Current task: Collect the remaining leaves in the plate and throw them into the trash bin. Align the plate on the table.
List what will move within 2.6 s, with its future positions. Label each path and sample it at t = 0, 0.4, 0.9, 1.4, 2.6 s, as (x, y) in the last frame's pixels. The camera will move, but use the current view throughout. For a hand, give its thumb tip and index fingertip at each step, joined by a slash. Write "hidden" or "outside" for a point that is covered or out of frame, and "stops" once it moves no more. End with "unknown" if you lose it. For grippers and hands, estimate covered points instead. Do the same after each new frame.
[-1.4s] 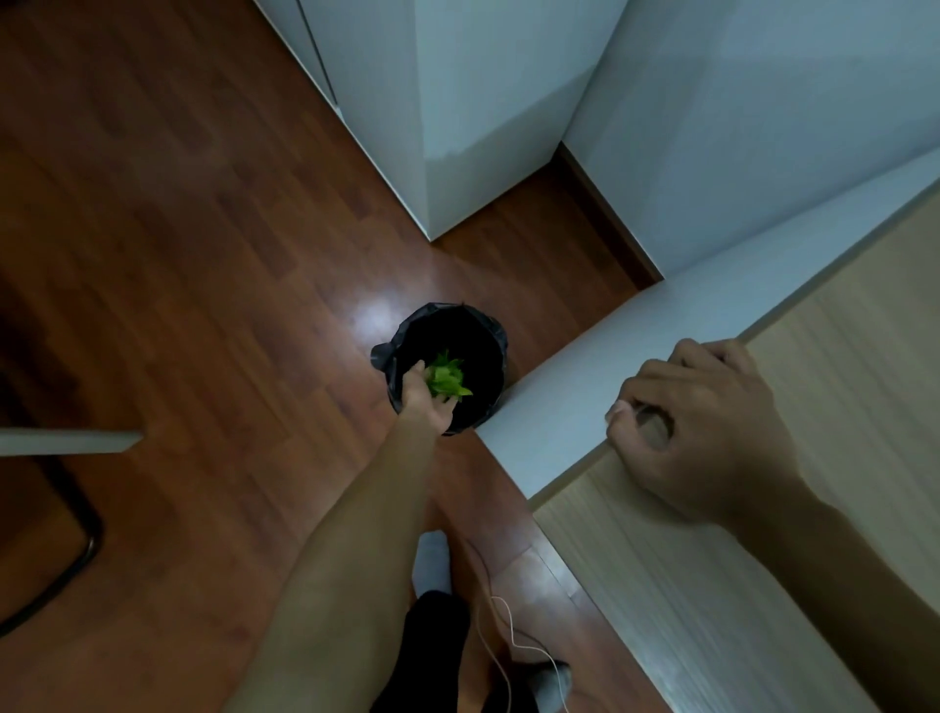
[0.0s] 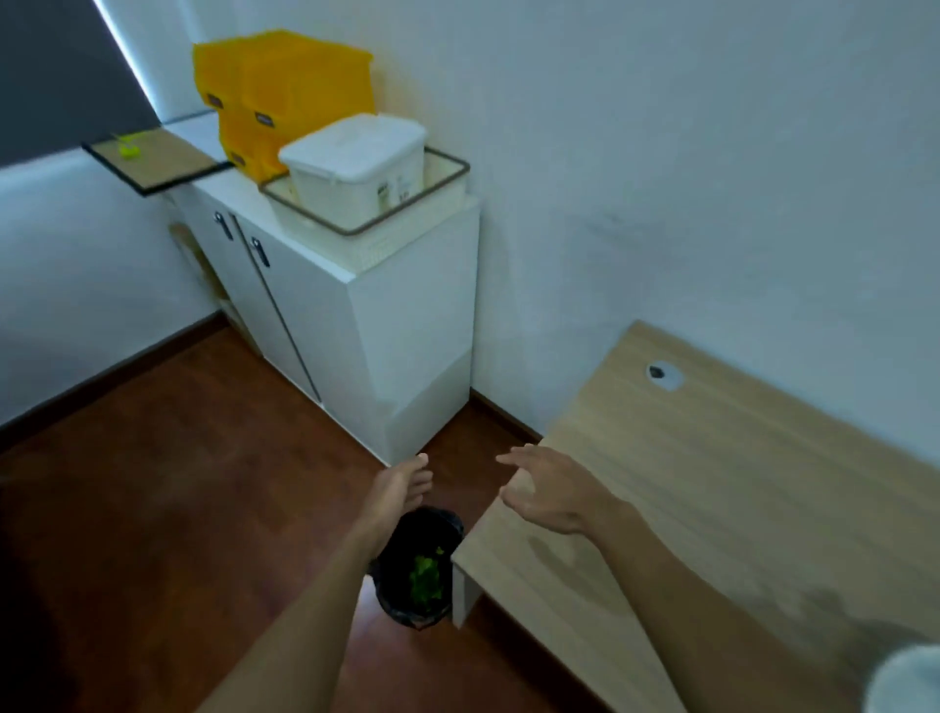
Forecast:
left hand: (430, 460)/(430, 466) (533, 401)/(535, 399) outside outside outside/(796, 706)
right hand: (500, 485)/(498, 451) (642, 416)/(654, 358) outside unknown

